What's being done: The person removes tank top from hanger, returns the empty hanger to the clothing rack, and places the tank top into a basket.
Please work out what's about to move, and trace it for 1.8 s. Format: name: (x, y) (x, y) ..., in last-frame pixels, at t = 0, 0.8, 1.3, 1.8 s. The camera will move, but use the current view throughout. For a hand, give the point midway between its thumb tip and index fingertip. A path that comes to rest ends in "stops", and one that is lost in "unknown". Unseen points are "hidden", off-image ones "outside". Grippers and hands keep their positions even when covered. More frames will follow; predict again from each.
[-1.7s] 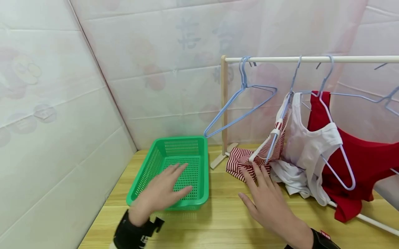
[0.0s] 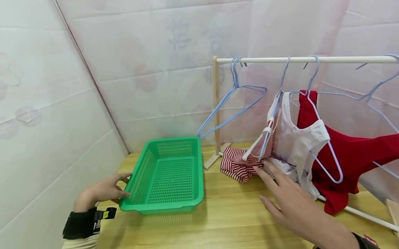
right hand: (261, 184) (271, 177) (295, 163) (336, 140)

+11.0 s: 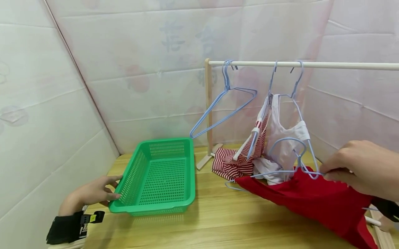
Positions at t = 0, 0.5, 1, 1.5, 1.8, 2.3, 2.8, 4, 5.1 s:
red tank top: (324, 201) (322, 198) (322, 198) (321, 200) (318, 200) (312, 200) (307, 199) (299, 199) (298, 196)
light blue wire hanger: (302, 183) (305, 176) (305, 176) (298, 185) (292, 184) (279, 182) (275, 179) (260, 174) (260, 169)
left hand: (120, 188) (120, 188) (121, 188) (121, 188) (120, 188) (121, 188) (121, 188) (121, 188) (177, 168)
right hand: (331, 183) (330, 173) (335, 176) (323, 187) (318, 187) (312, 185) (308, 181) (294, 170) (290, 161)

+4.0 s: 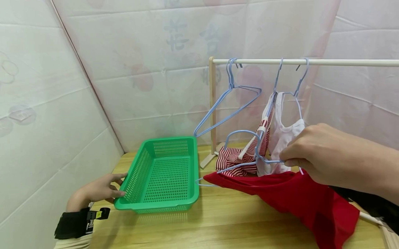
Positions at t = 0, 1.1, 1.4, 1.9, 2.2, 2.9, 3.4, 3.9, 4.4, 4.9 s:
light blue wire hanger: (264, 173) (264, 168) (264, 165) (263, 165) (263, 165) (262, 166) (262, 168) (264, 168) (266, 166) (268, 168)
left hand: (125, 186) (180, 167) (198, 168) (218, 167) (224, 168) (228, 174) (227, 178) (224, 179) stops
right hand: (299, 169) (295, 160) (292, 160) (286, 159) (285, 159) (284, 159) (285, 161) (287, 160) (286, 158) (283, 159)

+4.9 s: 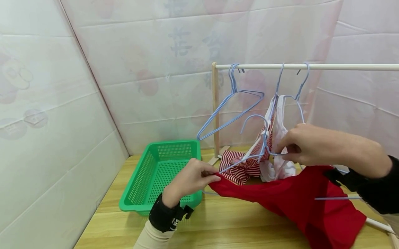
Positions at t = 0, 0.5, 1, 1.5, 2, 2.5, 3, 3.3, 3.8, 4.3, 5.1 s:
red tank top: (304, 198) (303, 198) (303, 197) (302, 195) (300, 194) (300, 192) (297, 191) (297, 191) (298, 190) (298, 191) (300, 196)
light blue wire hanger: (269, 171) (270, 171) (274, 171) (277, 170) (277, 167) (278, 165) (280, 164) (282, 162) (283, 158) (279, 156) (270, 152)
left hand: (224, 181) (223, 179) (221, 179) (217, 178) (214, 175) (211, 173) (207, 173) (206, 173) (208, 174) (211, 175) (215, 177)
right hand: (284, 162) (287, 167) (294, 166) (297, 164) (298, 163) (302, 161) (302, 160) (307, 159) (308, 155) (301, 153) (288, 150)

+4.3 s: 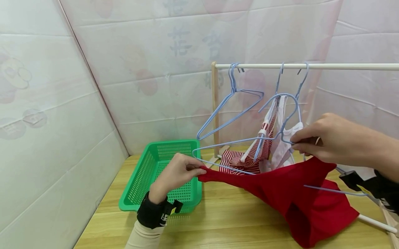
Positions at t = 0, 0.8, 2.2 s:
red tank top: (296, 190) (298, 195) (299, 198)
light blue wire hanger: (277, 155) (268, 151) (257, 138)
left hand: (209, 174) (213, 176) (218, 181)
right hand: (300, 153) (286, 149) (277, 137)

